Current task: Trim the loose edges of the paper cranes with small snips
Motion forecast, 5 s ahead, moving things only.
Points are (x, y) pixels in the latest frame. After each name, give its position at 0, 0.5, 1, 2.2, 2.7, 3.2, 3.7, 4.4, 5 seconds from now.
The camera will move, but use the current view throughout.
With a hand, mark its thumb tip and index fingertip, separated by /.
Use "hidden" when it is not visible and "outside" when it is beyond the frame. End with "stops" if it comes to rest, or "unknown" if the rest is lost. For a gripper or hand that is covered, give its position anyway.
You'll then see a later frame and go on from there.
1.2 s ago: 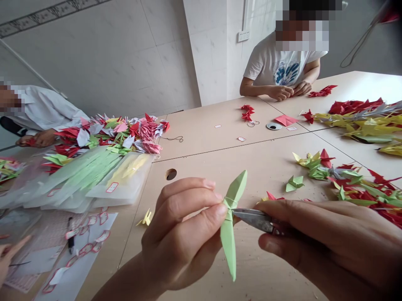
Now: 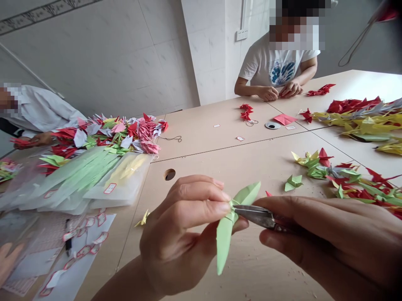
small metal snips: (265, 217) (271, 220) (265, 220) (267, 218) (268, 217) (268, 220) (271, 220) (271, 220) (269, 225)
right hand: (251, 238)/(244, 220) (244, 256)/(246, 221) (249, 243)/(247, 221) (253, 261)/(251, 221) (253, 267)/(252, 223) (249, 267)/(250, 221) (249, 250)/(248, 217) (252, 272)/(250, 225) (246, 277)/(246, 224)

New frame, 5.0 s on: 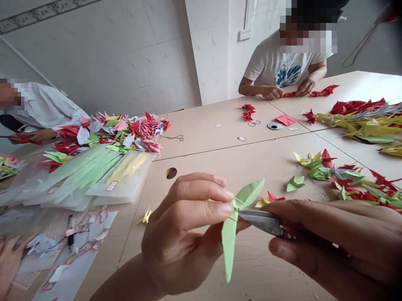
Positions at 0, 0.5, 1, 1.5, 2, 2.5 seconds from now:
small metal snips: (272, 224) (269, 226) (265, 225) (267, 223) (267, 221) (305, 200)
left hand: (246, 227)/(229, 214) (236, 230)/(226, 215) (233, 230)/(223, 220) (237, 217)/(222, 218) (243, 218)/(226, 214) (345, 195)/(279, 150)
right hand: (248, 275)/(248, 223) (268, 237)/(252, 214) (249, 240)/(247, 238) (241, 262)/(244, 229) (254, 236)/(244, 231) (265, 201)/(251, 189)

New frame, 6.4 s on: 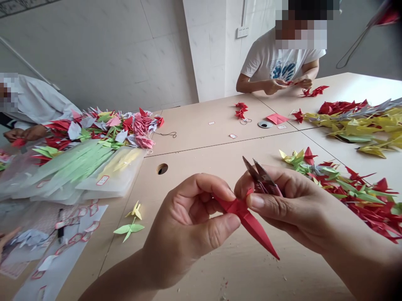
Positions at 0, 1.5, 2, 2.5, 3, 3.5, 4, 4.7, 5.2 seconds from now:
red paper crane: (241, 210) (236, 202) (237, 201) (231, 200) (221, 195) (214, 190) (218, 195) stops
small metal snips: (264, 181) (264, 170) (261, 168) (259, 167) (279, 211) (254, 204) (251, 208) stops
left hand: (274, 238)/(236, 212) (258, 224)/(239, 207) (246, 217)/(241, 199) (231, 208)/(234, 201) (223, 202)/(222, 196) (313, 178)/(257, 136) (262, 204)/(235, 165) (224, 206)/(215, 205) (222, 208)/(214, 204)

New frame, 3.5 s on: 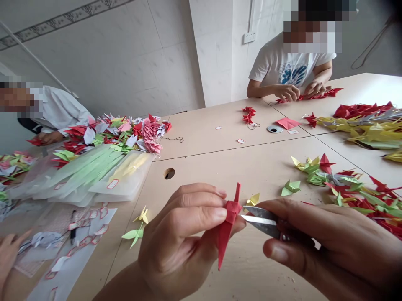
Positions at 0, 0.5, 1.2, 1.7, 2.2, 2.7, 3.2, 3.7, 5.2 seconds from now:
red paper crane: (232, 212) (235, 215) (235, 214) (235, 213) (238, 213) (241, 212) (240, 212) (241, 213) (235, 214)
left hand: (351, 206)/(279, 154) (284, 227)/(254, 184) (241, 228)/(230, 224) (238, 228)/(228, 222) (247, 229)/(235, 223) (256, 229)/(235, 222) (271, 229)/(237, 224) (262, 230)/(234, 225) (256, 223)/(248, 208)
right hand: (245, 241)/(242, 252) (248, 244)/(242, 251) (262, 236)/(257, 245) (248, 256)/(255, 225) (254, 245)/(247, 222) (252, 247)/(251, 230) (260, 236)/(249, 230) (251, 244)/(251, 228) (270, 232)/(259, 235)

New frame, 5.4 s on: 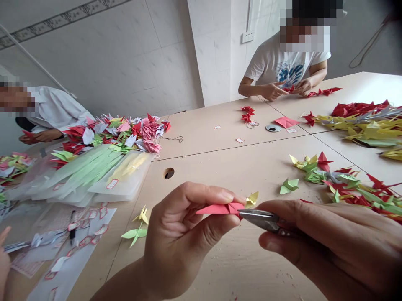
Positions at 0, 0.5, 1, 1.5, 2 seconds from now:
red paper crane: (231, 209) (236, 214) (237, 215) (234, 218) (233, 226)
left hand: (250, 217)/(239, 203) (234, 198)/(238, 200) (242, 216)/(236, 201) (240, 205)/(232, 188) (263, 220)/(221, 206)
right hand: (256, 227)/(248, 225) (250, 261)/(258, 226) (244, 241)/(251, 224) (254, 236)/(255, 229) (260, 240)/(255, 232)

